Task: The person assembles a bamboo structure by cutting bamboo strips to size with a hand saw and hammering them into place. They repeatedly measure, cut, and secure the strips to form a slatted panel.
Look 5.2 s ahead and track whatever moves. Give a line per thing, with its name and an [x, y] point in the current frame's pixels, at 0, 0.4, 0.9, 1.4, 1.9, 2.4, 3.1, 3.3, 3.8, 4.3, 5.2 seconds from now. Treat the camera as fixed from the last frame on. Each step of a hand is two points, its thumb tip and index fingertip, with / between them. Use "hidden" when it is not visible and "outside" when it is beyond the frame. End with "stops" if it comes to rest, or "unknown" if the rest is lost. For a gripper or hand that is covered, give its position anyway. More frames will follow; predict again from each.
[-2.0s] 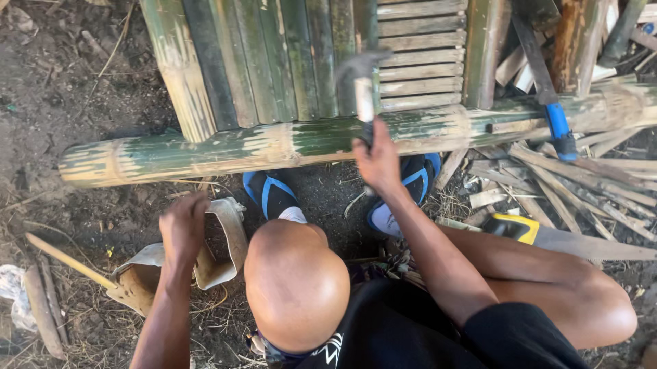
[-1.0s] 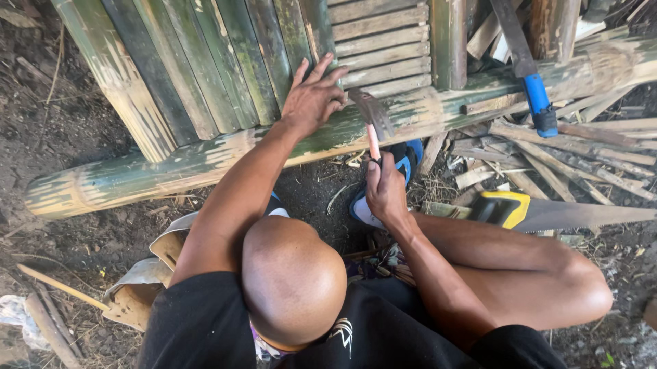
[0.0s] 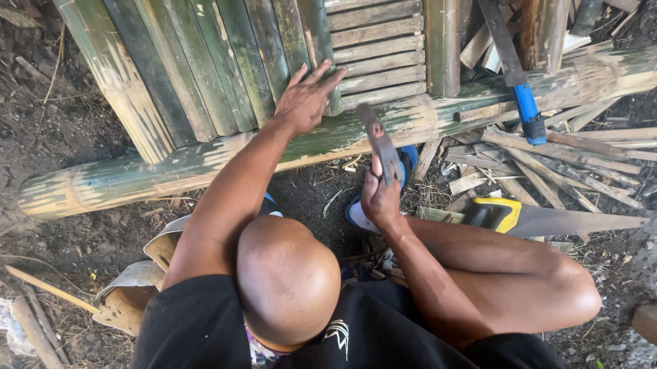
claw hammer with orange and black handle: [382, 149] [356, 140] [296, 152] [324, 69] outside outside outside outside outside outside [84, 61]
left hand: [322, 100]/[342, 67] [242, 133]/[247, 131] [203, 240]/[204, 230] [182, 240]/[184, 233] outside outside outside outside outside outside outside
right hand: [373, 171]/[372, 160] [356, 164]/[364, 163] [304, 175]/[313, 170] [334, 103]/[335, 78] [338, 31]/outside outside outside outside outside outside [119, 123]/[140, 117]

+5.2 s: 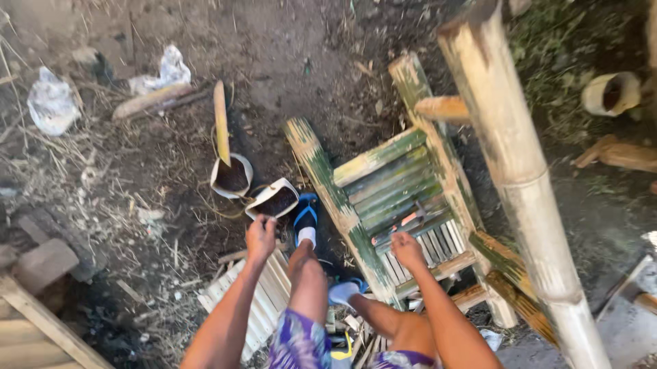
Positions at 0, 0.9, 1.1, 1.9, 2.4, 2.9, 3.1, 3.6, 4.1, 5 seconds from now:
left hand: [272, 217]/[271, 220] outside outside outside outside outside outside outside outside outside
right hand: [390, 235]/[390, 235] outside outside outside outside outside outside outside outside outside

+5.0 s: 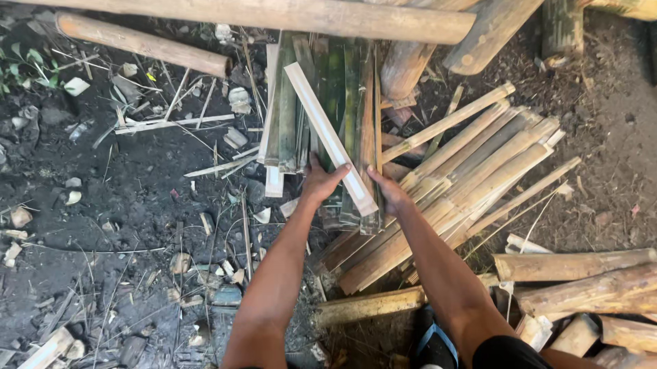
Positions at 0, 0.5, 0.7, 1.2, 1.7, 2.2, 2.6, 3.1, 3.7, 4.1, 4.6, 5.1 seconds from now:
bundle of split bamboo slats: [341, 133] [338, 147] [338, 159] [411, 235] outside outside outside outside outside outside outside outside
left hand: [350, 167]/[309, 151] [337, 173]/[304, 164] [340, 178]/[309, 170] [415, 274]/[375, 248] outside unknown
right hand: [370, 168]/[359, 173] [369, 174]/[355, 177] [371, 184]/[364, 182] [461, 298]/[422, 302] outside unknown

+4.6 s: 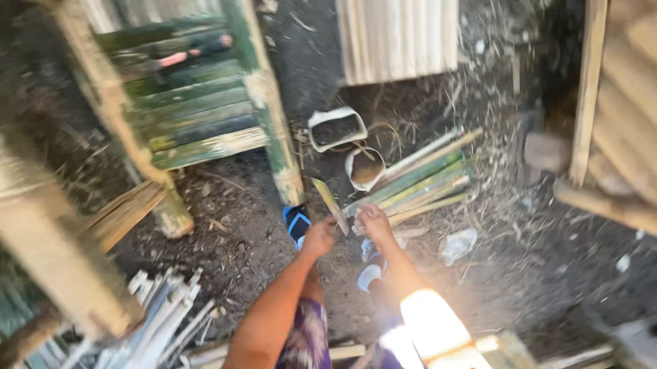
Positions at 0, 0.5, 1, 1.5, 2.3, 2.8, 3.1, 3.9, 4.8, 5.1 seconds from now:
green bamboo slat: hidden hidden hidden hidden [395, 188] [384, 198] [358, 186] [184, 26] [186, 13] [191, 15]
left hand: [332, 229]/[335, 218] [171, 170]/[186, 177] [176, 115]/[174, 113] [268, 131]/[266, 133] [392, 195]/[398, 203] [389, 186]/[391, 201] [362, 175]/[357, 191] [201, 24]/[199, 7] [217, 14]/outside [222, 8]/[206, 0]
right hand: [360, 210]/[360, 202] [219, 92]/[232, 99] [138, 15]/[149, 10] [240, 94]/[239, 91] [265, 91]/[261, 91] [273, 104]/[271, 106] [264, 90]/[262, 92] [247, 5]/outside [237, 4]/outside outside

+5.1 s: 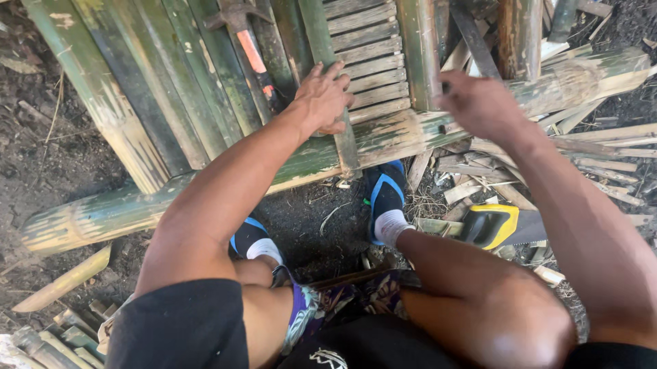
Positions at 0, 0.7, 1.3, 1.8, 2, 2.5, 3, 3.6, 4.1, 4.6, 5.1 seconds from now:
machete with blue handle: [480, 56] [491, 75] [495, 107] [545, 112] [500, 106] [476, 96] [493, 100] [487, 102] [503, 102] [481, 87] [501, 97]
green bamboo slat: [328, 82] [328, 79] [327, 80] [377, 88] [395, 133] [402, 133] [437, 146] [451, 152] [451, 139] [449, 135] [403, 139]
left hand: [340, 130]/[349, 105] [342, 135]/[340, 107] [341, 131]/[344, 107] [446, 112]/[435, 96] [473, 121]/[453, 111] [469, 124]/[445, 97] [389, 191]/[387, 164] [405, 205]/[399, 187] [400, 199]/[397, 184] [395, 199]/[390, 184] [366, 170]/[379, 124]
right hand: [438, 102]/[442, 81] [499, 120]/[519, 106] [471, 169]/[485, 164] [494, 173]/[519, 155] [484, 163]/[501, 146] [470, 158]/[480, 151] [481, 154]/[489, 151] [481, 160]/[493, 157] [491, 156]/[502, 155] [470, 154]/[480, 153] [468, 146]/[480, 107]

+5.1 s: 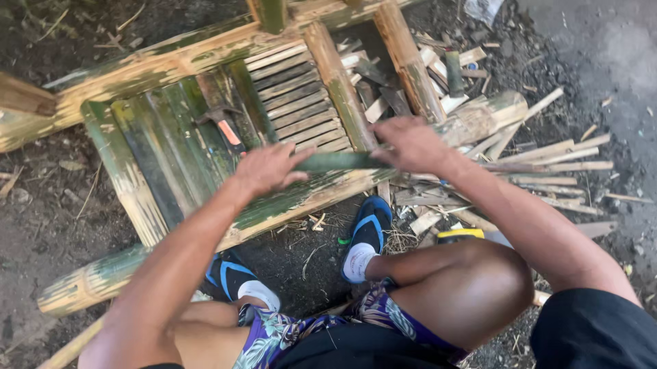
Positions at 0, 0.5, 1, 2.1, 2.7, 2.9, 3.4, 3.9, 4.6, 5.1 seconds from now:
claw hammer with orange and black handle: [231, 135] [231, 135] [231, 135] [294, 143] [338, 190] [333, 189] [321, 192] [327, 183] [327, 182] [275, 185]
green bamboo slat: [334, 161] [279, 113] [272, 118] [271, 125] stops
left hand: [306, 182]/[313, 151] [171, 263]/[169, 263] [192, 321]/[193, 320] [160, 274]/[154, 270] [300, 173]/[302, 169] [302, 176]/[303, 172] [299, 173]/[303, 167] [287, 166]/[299, 141] [252, 182]/[263, 170] [186, 335]/[182, 324]
right hand: [379, 156]/[377, 129] [286, 145]/[300, 121] [286, 153]/[295, 135] [296, 182]/[303, 172] [340, 210]/[342, 212] [336, 207]/[337, 207] [329, 210]/[335, 205] [326, 202]/[331, 197] [331, 200]/[338, 200] [282, 205]/[295, 203]

